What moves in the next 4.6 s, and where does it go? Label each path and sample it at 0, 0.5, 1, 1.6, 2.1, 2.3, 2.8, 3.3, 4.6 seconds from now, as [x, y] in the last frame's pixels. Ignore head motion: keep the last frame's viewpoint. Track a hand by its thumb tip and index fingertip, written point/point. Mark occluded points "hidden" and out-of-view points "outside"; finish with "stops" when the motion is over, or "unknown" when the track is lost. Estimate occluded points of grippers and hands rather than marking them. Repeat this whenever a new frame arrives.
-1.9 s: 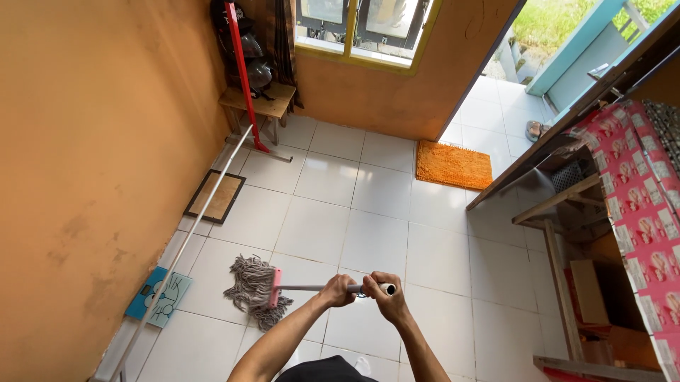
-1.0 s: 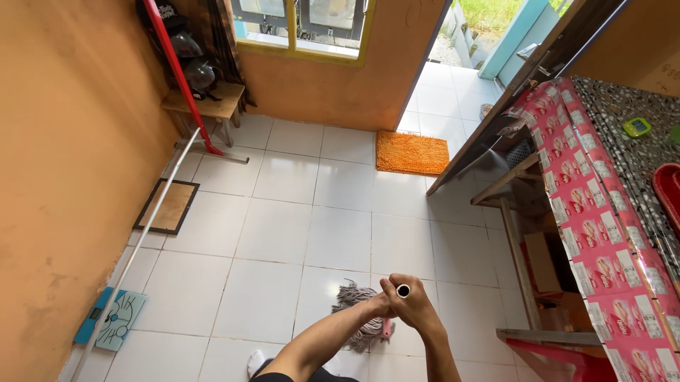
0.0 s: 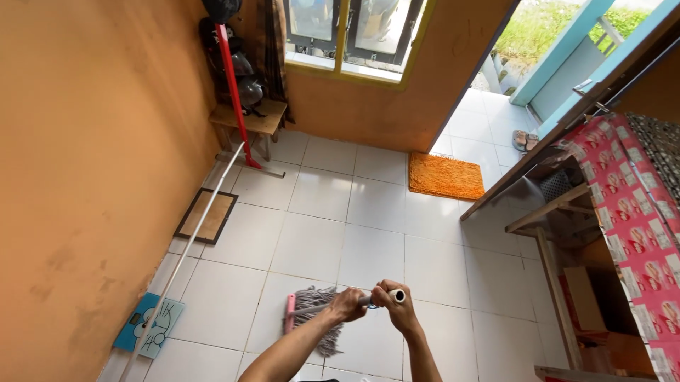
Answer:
string mop with pink head and grey handle: [300, 311] [204, 319] [213, 326] [350, 322] [439, 349] [432, 352] [355, 302] [254, 282] [314, 307]
left hand: [361, 306]/[359, 313] [288, 313]/[291, 313] [300, 315]/[301, 320] [408, 315]/[414, 315] [457, 329]/[453, 328] [453, 329]/[449, 331] [400, 308]/[395, 314] [323, 288]/[325, 290] [375, 304]/[384, 306]
right hand: [375, 287]/[382, 300] [300, 297]/[307, 312] [315, 300]/[321, 316] [415, 303]/[433, 319] [447, 306]/[464, 321] [446, 310]/[462, 325] [410, 296]/[423, 310] [334, 276]/[339, 289] [384, 295]/[396, 307]

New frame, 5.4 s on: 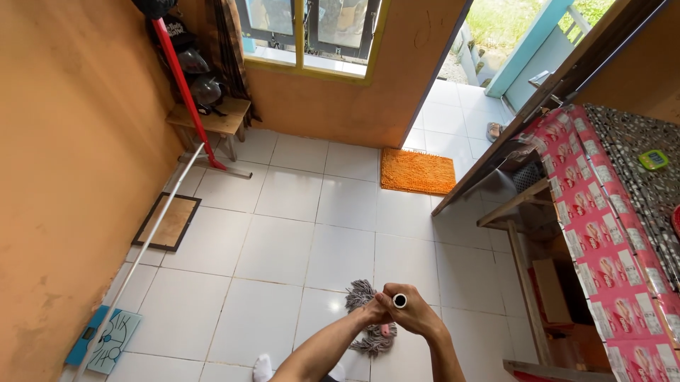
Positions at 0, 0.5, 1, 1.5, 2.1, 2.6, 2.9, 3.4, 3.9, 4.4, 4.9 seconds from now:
string mop with pink head and grey handle: [378, 332] [302, 281] [211, 274] [161, 276] [192, 282] [303, 282] [366, 302] [349, 288] [253, 245] [183, 240] [214, 243]
left hand: [401, 312]/[394, 315] [350, 286]/[354, 291] [283, 274]/[283, 279] [249, 274]/[248, 281] [278, 277]/[277, 284] [360, 279]/[361, 281] [397, 279]/[390, 279] [377, 273]/[374, 272] [308, 254]/[304, 259] [263, 258]/[264, 259] [293, 253]/[291, 258]
right hand: [375, 294]/[392, 309] [344, 272]/[358, 285] [279, 259]/[287, 273] [248, 259]/[254, 274] [285, 255]/[289, 273] [352, 251]/[368, 269] [371, 247]/[386, 264] [363, 241]/[376, 258] [307, 228]/[317, 244] [269, 232]/[273, 247] [299, 227]/[305, 242]

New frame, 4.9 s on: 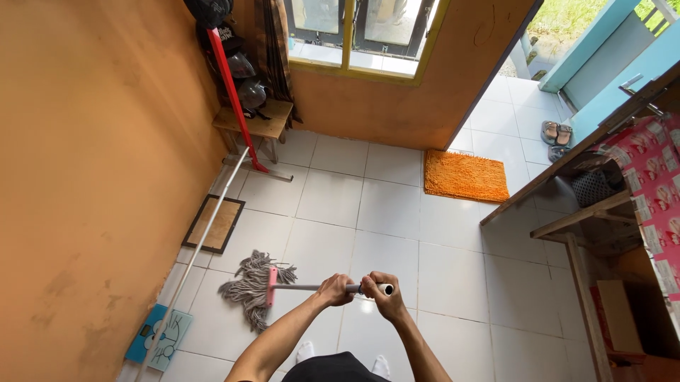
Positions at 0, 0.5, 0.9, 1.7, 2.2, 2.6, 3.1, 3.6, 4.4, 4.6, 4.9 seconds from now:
string mop with pink head and grey handle: [271, 285] [388, 301] [446, 339] [322, 278] [252, 266] [257, 265] [321, 277] [433, 282] [389, 267] [347, 264] [292, 248]
left hand: [349, 292]/[347, 297] [445, 306]/[444, 306] [475, 320]/[468, 322] [387, 287]/[384, 294] [327, 272]/[327, 276] [329, 272]/[327, 274] [383, 275]/[391, 279] [473, 294]/[470, 293] [430, 279]/[430, 282] [400, 267]/[400, 273] [353, 251]/[353, 258]
right hand: [364, 277]/[371, 293] [454, 285]/[468, 307] [455, 298]/[470, 315] [400, 275]/[409, 292] [342, 256]/[348, 272] [342, 256]/[349, 272] [396, 262]/[409, 278] [471, 267]/[482, 285] [438, 262]/[448, 277] [412, 252]/[421, 265] [363, 234]/[371, 247]

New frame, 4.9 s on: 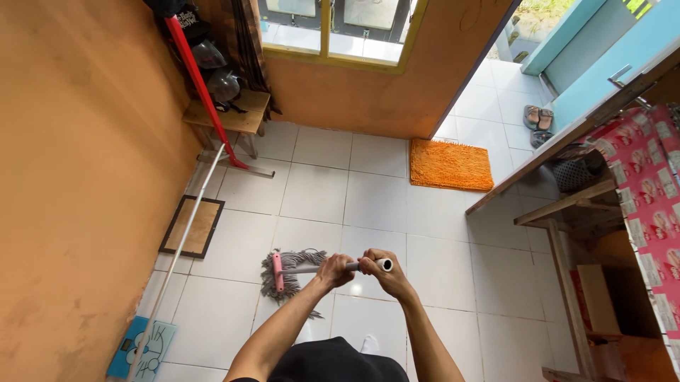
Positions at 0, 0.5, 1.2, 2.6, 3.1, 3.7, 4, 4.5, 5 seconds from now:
string mop with pink head and grey handle: [284, 272] [240, 269] [290, 273] [360, 266] [259, 250] [239, 247] [257, 257] [352, 276] [427, 271]
left hand: [349, 267]/[349, 274] [314, 267]/[313, 272] [358, 272]/[360, 275] [409, 271]/[413, 274] [323, 251]/[330, 254] [321, 252]/[315, 259] [339, 259]/[335, 264] [415, 271]/[422, 276] [468, 283]/[462, 282]
right hand: [361, 258]/[370, 271] [329, 253]/[334, 267] [370, 263]/[381, 279] [419, 261]/[428, 274] [336, 235]/[341, 249] [329, 241]/[336, 256] [352, 246]/[361, 261] [437, 253]/[447, 271] [460, 261]/[471, 276]

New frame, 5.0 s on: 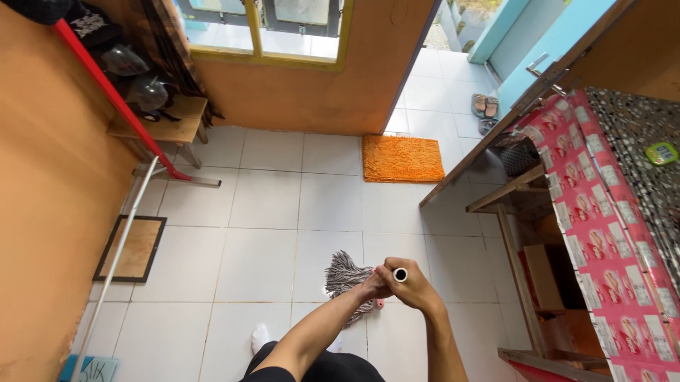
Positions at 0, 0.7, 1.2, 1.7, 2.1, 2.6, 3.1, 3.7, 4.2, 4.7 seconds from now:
string mop with pink head and grey handle: [356, 276] [232, 267] [132, 284] [151, 281] [232, 276] [334, 261] [329, 253] [212, 244] [141, 246] [166, 245]
left hand: [403, 281]/[398, 281] [300, 270]/[305, 272] [230, 274]/[231, 277] [252, 266]/[250, 270] [312, 259]/[311, 265] [392, 259]/[393, 260] [373, 257]/[374, 256] [287, 239]/[286, 245] [229, 248]/[231, 250] [251, 240]/[252, 244]
right hand: [377, 267]/[389, 281] [298, 259]/[307, 273] [230, 261]/[235, 275] [258, 245]/[265, 262] [315, 242]/[325, 259] [387, 232]/[403, 251] [365, 239]/[378, 252] [287, 218]/[298, 233] [234, 225]/[239, 238] [252, 218]/[259, 231]

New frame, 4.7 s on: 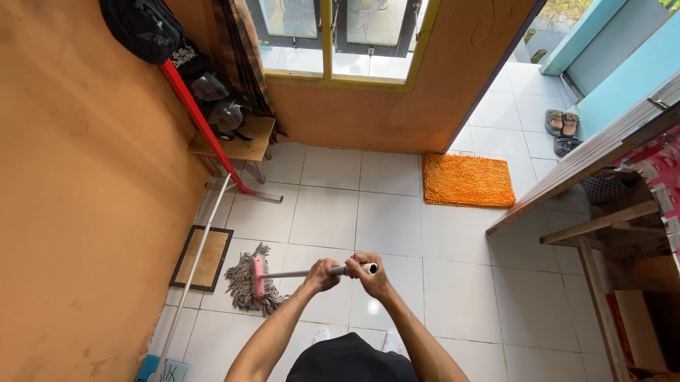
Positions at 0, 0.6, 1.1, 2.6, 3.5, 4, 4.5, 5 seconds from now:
string mop with pink head and grey handle: [260, 277] [403, 277] [439, 269] [244, 258] [387, 257] [437, 244] [378, 233] [290, 231]
left hand: [333, 272]/[333, 276] [448, 278]/[450, 275] [473, 278]/[466, 279] [314, 261]/[316, 263] [432, 257]/[435, 254] [471, 261]/[465, 260] [416, 246]/[417, 245] [345, 232]/[346, 236]
right hand: [348, 260]/[353, 274] [454, 259]/[474, 275] [475, 255]/[486, 269] [328, 241]/[334, 254] [439, 231]/[451, 250] [465, 234]/[472, 250] [430, 221]/[440, 237] [351, 207]/[357, 222]

